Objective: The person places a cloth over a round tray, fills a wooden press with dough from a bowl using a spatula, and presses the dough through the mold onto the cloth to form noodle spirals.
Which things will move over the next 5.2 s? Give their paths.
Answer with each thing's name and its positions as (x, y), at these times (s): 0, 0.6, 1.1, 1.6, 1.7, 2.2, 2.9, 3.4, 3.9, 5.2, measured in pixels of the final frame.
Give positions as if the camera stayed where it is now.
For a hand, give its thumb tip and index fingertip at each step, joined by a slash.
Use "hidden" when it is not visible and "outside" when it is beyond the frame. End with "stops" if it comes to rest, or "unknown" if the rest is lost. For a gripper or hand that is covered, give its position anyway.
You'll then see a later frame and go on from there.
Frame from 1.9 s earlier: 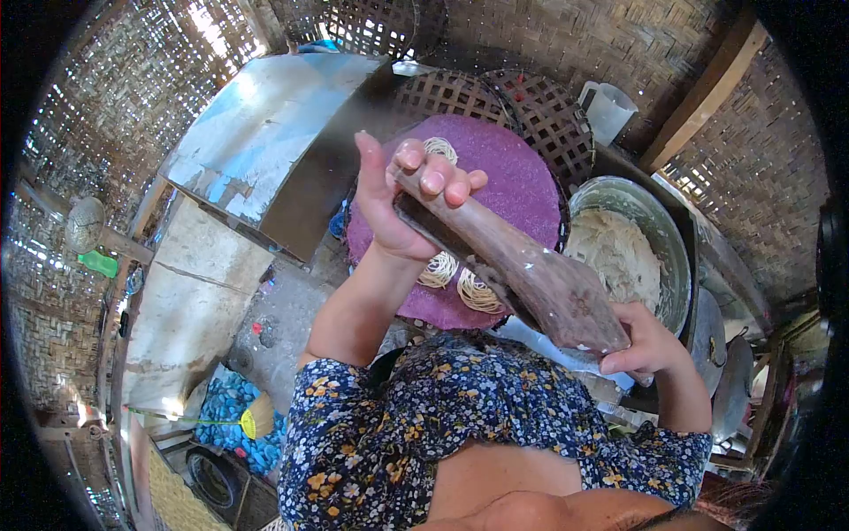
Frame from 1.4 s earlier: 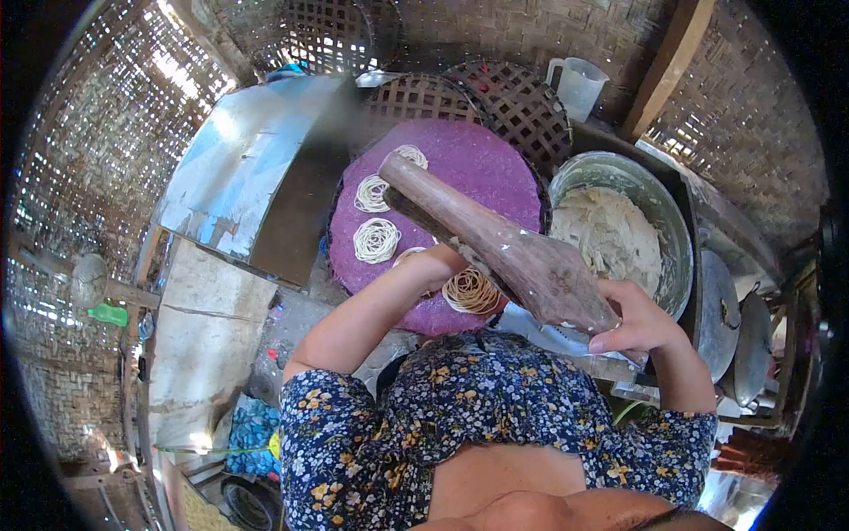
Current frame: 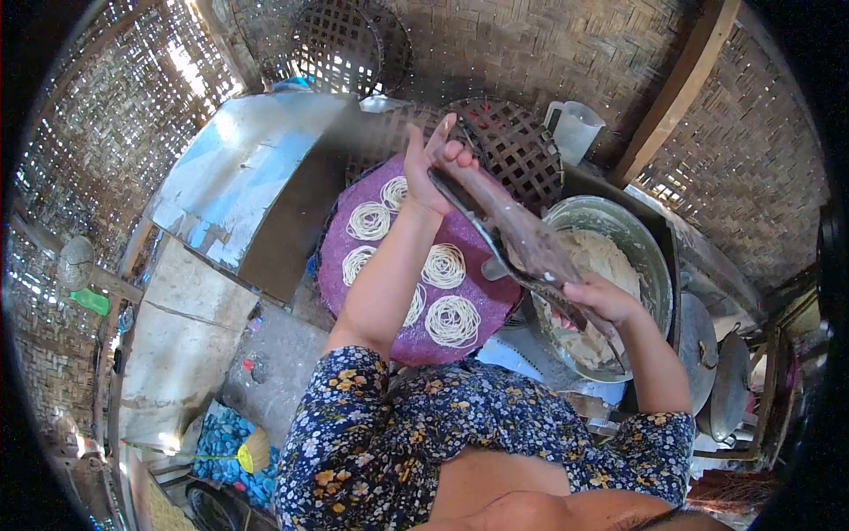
wooden press plunger: (533, 244) (533, 241) (547, 252) (557, 242) (562, 239) (580, 224) (466, 218) (248, 314) (265, 310) (513, 243)
wooden press mold with metal barrel: (504, 259) (504, 255) (511, 256) (519, 239) (523, 237) (546, 220) (426, 221) (295, 335) (315, 343) (481, 250)
round woven tray with purple cloth: (422, 259) (422, 259) (422, 259) (422, 259) (422, 259) (422, 259) (422, 259) (429, 259) (444, 255) (444, 254)
left hand: (405, 125)/(450, 118) (423, 122)/(434, 102) (417, 124)/(439, 99) (525, 204)/(534, 220) (529, 219)/(530, 227) (510, 220)/(505, 232) (463, 222)/(455, 194) (261, 277)/(277, 264) (277, 285)/(304, 259) (362, 138)/(409, 116)
right hand: (568, 288)/(554, 301) (578, 307)/(569, 302) (584, 327)/(574, 291) (592, 317)/(586, 285) (594, 311)/(588, 281) (602, 292)/(596, 270) (529, 278)/(512, 253) (532, 253)/(530, 260) (486, 355)/(477, 356) (566, 284)/(572, 306)

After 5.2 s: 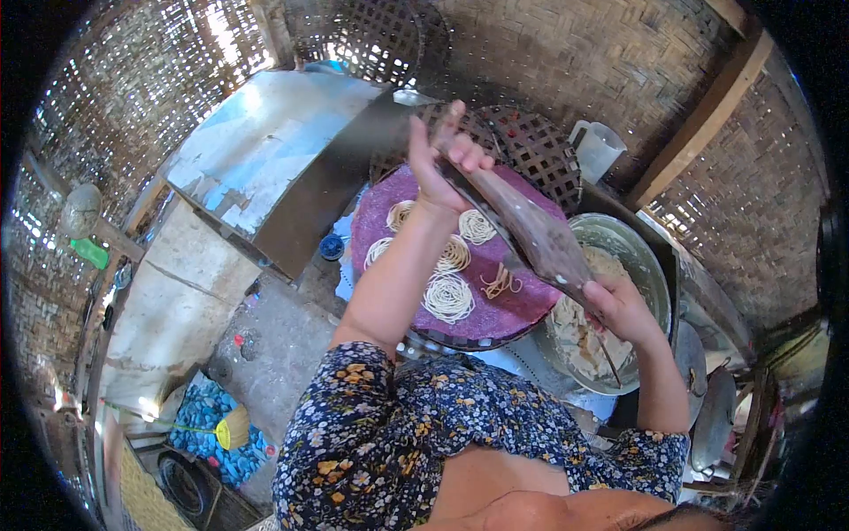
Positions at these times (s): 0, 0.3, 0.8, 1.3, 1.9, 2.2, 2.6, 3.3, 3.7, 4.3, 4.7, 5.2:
wooden press plunger: (541, 242) (552, 255) (555, 266) (567, 266) (593, 251) (598, 250) (566, 206) (703, 316) (708, 344) (681, 360) (684, 349) (708, 304)
wooden press mold with metal barrel: (509, 244) (513, 259) (516, 264) (528, 254) (562, 238) (569, 238) (535, 200) (613, 287) (555, 260) (588, 283) (596, 290) (586, 284)
left hand: (409, 121)/(458, 108) (409, 118)/(465, 105) (409, 116)/(469, 102) (533, 234)/(538, 242) (525, 250)/(520, 253) (504, 277)/(504, 255) (560, 240)/(565, 196) (573, 290)/(577, 276) (558, 280)/(563, 258) (576, 284)/(583, 271) (569, 293)/(582, 281) (583, 298)/(585, 280)
right hand: (584, 288)/(584, 311) (597, 309)/(590, 317) (591, 324)/(584, 306) (599, 325)/(597, 315) (614, 311)/(609, 302) (618, 309)/(613, 304) (596, 284)/(584, 275) (675, 324)/(713, 277) (749, 352)/(772, 339) (714, 343)/(731, 328) (701, 324)/(721, 310) (748, 330)/(753, 338)

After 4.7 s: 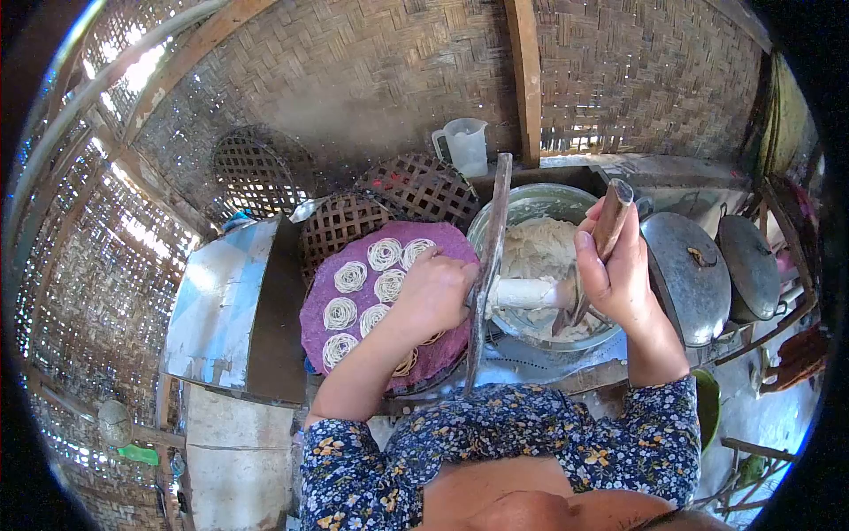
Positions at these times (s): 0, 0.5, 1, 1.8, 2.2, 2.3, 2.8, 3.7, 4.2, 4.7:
wooden press plunger: (581, 276) (597, 207) (501, 228) (392, 301) (437, 304) (437, 308) (515, 314) (519, 317) (525, 317) (521, 305)
wooden press mold with metal barrel: (486, 279) (475, 280) (366, 251) (269, 328) (308, 311) (316, 308) (471, 270) (477, 267) (485, 270) (478, 261)
wooden spatula: (580, 306) (580, 306) (563, 303) (536, 301) (537, 297) (556, 286) (591, 251) (583, 229) (588, 216) (578, 226)
left hand: (462, 298)/(466, 281) (478, 293)/(473, 277) (407, 251)/(400, 224) (289, 343)/(292, 295) (353, 323)/(338, 285) (374, 315)/(356, 284) (487, 294)/(472, 257) (487, 276)/(476, 261) (499, 277)/(485, 254) (486, 266)/(478, 241)
right hand: (583, 238)/(596, 207) (662, 189)/(677, 190) (557, 305)/(565, 285) (533, 301)/(546, 308) (538, 294)/(554, 308) (558, 286)/(567, 298) (616, 275)/(593, 262) (565, 260)/(553, 251) (595, 237)/(593, 228) (591, 246)/(596, 226)

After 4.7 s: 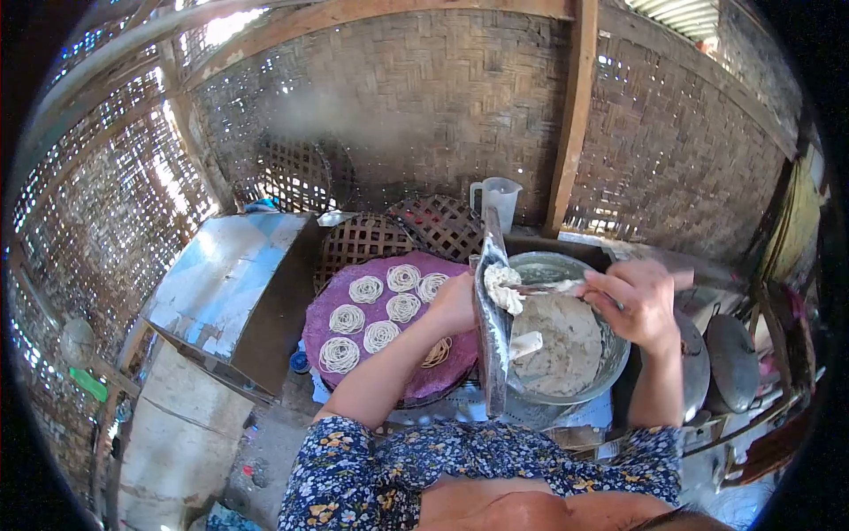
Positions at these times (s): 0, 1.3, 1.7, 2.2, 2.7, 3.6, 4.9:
wooden press plunger: (521, 345) (484, 316) (501, 347) (504, 247) (471, 254) (450, 269) (473, 271)
wooden press mold with metal barrel: (494, 299) (397, 252) (419, 262) (440, 288) (453, 287) (440, 290) (445, 278)
wooden spatula: (584, 287) (596, 312) (578, 379) stops
left hand: (500, 304)/(497, 283) (428, 275)/(432, 251) (454, 289)/(460, 252) (453, 318)/(453, 286) (458, 298)/(454, 271) (360, 219)/(380, 227) (355, 206)/(386, 216)
right hand: (595, 297)/(602, 281) (606, 330)/(615, 327) (561, 326)/(487, 339) (496, 321)/(522, 237) (477, 329)/(481, 255) (497, 295)/(491, 309) (524, 323)/(518, 300)

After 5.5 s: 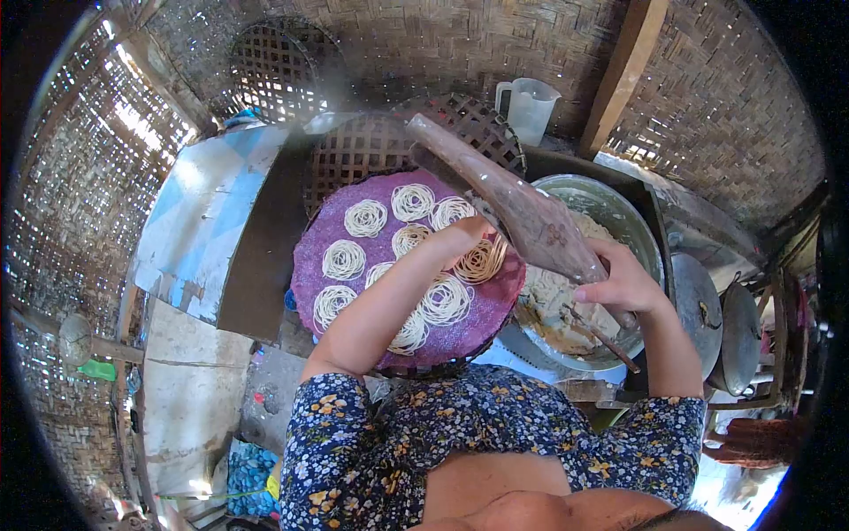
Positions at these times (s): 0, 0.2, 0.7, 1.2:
wooden press plunger: (537, 223) (554, 209) (624, 232) (685, 331)
wooden press mold with metal barrel: (494, 215) (508, 193) (583, 214) (653, 323)
left hand: (497, 212)/(507, 229) (490, 212)/(491, 227) (460, 252)/(456, 220) (503, 240)/(490, 231)
right hand: (577, 299)/(572, 249) (584, 286)/(577, 244) (636, 329)/(619, 279) (657, 421)/(645, 374)

